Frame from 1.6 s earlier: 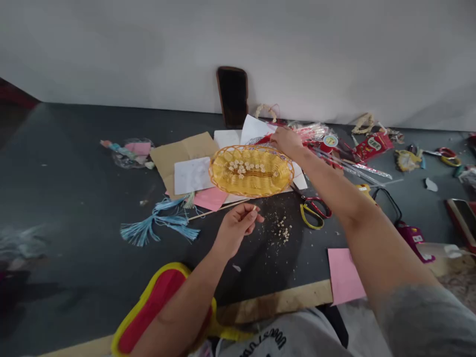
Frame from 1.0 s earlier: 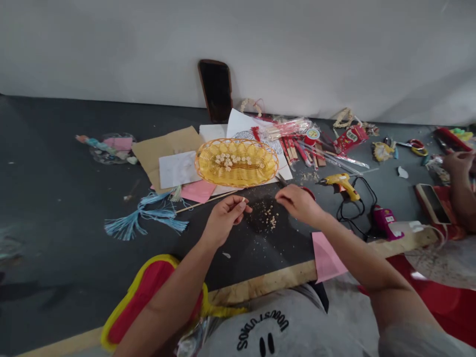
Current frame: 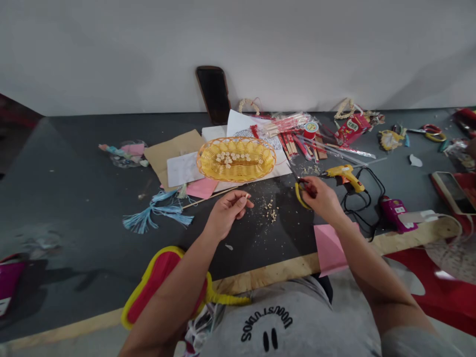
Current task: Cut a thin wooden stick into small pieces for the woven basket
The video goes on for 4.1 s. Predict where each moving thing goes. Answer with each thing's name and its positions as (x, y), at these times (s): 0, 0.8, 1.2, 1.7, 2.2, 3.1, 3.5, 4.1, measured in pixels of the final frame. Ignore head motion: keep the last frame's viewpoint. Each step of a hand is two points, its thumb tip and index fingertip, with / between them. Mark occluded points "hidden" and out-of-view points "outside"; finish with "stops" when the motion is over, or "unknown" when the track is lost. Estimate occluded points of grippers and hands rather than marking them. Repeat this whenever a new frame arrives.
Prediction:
scissors with red and yellow handles: (300, 186) (273, 220) (275, 220) (277, 202) (272, 210) (270, 213) stops
short thin wooden stick: (246, 197) (250, 203) (250, 206) (254, 198) (250, 199) (253, 203) stops
left hand: (249, 198)/(249, 197) (252, 206)/(252, 204) (255, 208)/(256, 208) (258, 199)/(256, 199) (256, 201)/(254, 200) (255, 205)/(254, 207) stops
right hand: (303, 192)/(302, 180) (265, 227)/(260, 204) (268, 228)/(261, 207) (268, 211)/(265, 189) (261, 221)/(260, 198) stops

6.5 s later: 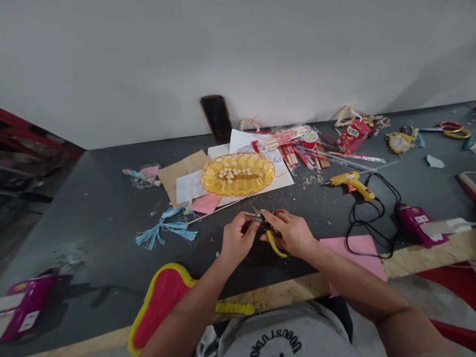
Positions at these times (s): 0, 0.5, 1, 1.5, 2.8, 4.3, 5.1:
scissors with red and yellow handles: (269, 227) (269, 231) (269, 228) (270, 231) (272, 227) (272, 229) (282, 223)
short thin wooden stick: (257, 216) (256, 220) (254, 217) (256, 221) (254, 218) (240, 224) (240, 225)
right hand: (262, 237)/(261, 211) (261, 241)/(259, 214) (262, 236)/(261, 210) (261, 244)/(260, 214) (263, 237)/(263, 209) (264, 237)/(263, 213) (272, 223)/(272, 204)

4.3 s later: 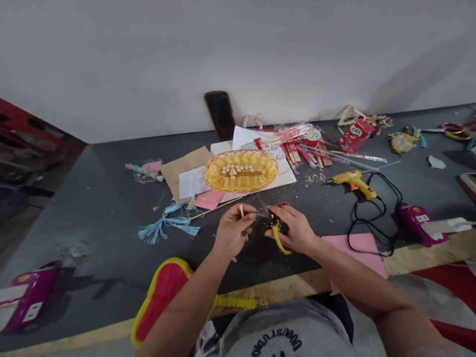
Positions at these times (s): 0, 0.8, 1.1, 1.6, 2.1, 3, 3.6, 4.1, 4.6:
scissors with red and yellow handles: (275, 225) (285, 219) (276, 225) (272, 225) (272, 224) (271, 223) (273, 224) (273, 224) (275, 221)
short thin wooden stick: (243, 219) (244, 220) (243, 219) (244, 218) (243, 217) (242, 217) (240, 212) (240, 212) (253, 211)
left hand: (258, 215)/(252, 212) (256, 213)/(253, 211) (259, 216)/(253, 212) (259, 218)/(252, 215) (260, 216)/(252, 212) (258, 214)/(249, 207) (258, 215)/(249, 205) (256, 214)/(243, 203) (258, 213)/(262, 212)
right hand: (267, 233)/(266, 210) (275, 219)/(275, 201) (268, 231)/(266, 210) (264, 234)/(264, 213) (265, 232)/(265, 211) (265, 232)/(264, 211) (266, 233)/(264, 212) (266, 231)/(265, 211) (268, 229)/(268, 208)

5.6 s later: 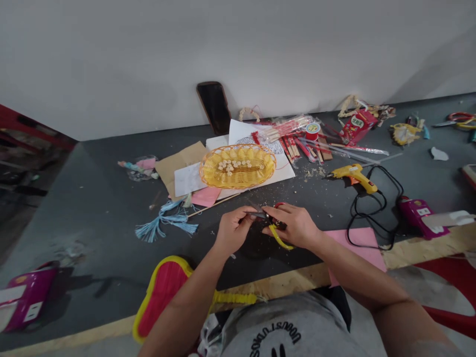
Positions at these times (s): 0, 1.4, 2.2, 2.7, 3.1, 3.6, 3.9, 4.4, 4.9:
scissors with red and yellow handles: (273, 222) (301, 195) (272, 222) (270, 224) (278, 212) (276, 218) (291, 214) (322, 188) (318, 182)
short thin wooden stick: (249, 214) (255, 208) (252, 214) (251, 212) (259, 209) (260, 211) (266, 215) (255, 228) (243, 230)
left hand: (254, 214)/(260, 216) (255, 209)/(258, 209) (255, 214)/(258, 212) (253, 211)/(254, 215) (257, 210)/(258, 210) (259, 210)/(259, 209) (261, 217)/(263, 214) (253, 232)/(252, 227) (242, 233)/(243, 229)
right hand: (264, 232)/(263, 210) (292, 190)/(294, 178) (263, 230)/(263, 211) (262, 228)/(262, 210) (266, 217)/(268, 197) (263, 223)/(261, 200) (277, 218)/(277, 192) (311, 189)/(315, 173) (313, 183)/(317, 170)

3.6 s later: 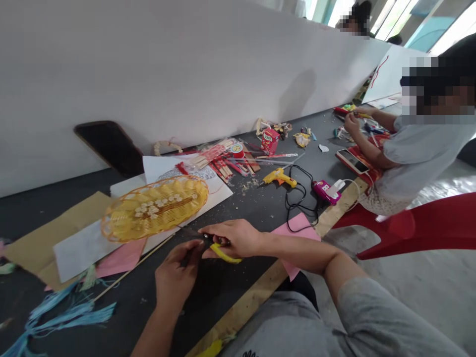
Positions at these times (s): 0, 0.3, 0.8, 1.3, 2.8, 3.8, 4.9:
scissors with red and yellow handles: (216, 245) (226, 234) (253, 199) (252, 194) (236, 180) (241, 182) (241, 182)
short thin wooden stick: (201, 245) (205, 247) (199, 266) (187, 276) (175, 269) (141, 297) (141, 297)
left hand: (199, 245)/(201, 244) (201, 251)/(205, 247) (197, 272)/(198, 267) (185, 280)/(188, 275) (172, 274)/(174, 271) (199, 269)/(209, 257) (205, 257)/(205, 258)
right hand: (206, 257)/(199, 234) (218, 245)/(212, 219) (246, 203)/(247, 188) (250, 197)/(250, 184) (236, 183)/(237, 176) (222, 234)/(220, 236) (217, 253)/(207, 252)

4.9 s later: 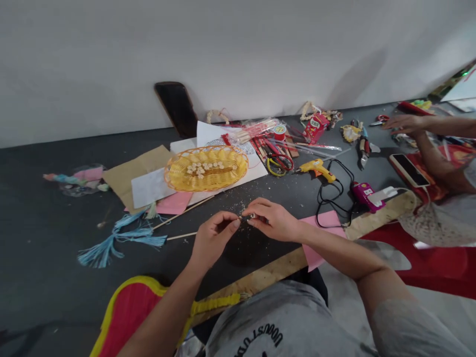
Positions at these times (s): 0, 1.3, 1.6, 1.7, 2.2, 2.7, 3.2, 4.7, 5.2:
red-handled pruning shears: (364, 149) hidden (368, 128) (306, 126) (212, 275) (229, 216) (246, 197) (282, 201) (275, 213)
left hand: (239, 221)/(237, 223) (232, 222)/(235, 224) (236, 223)/(239, 224) (230, 218)/(231, 208) (235, 246)/(242, 237) (242, 216)/(240, 189) (248, 210)/(245, 188) (233, 220)/(239, 215) (239, 216)/(239, 219)

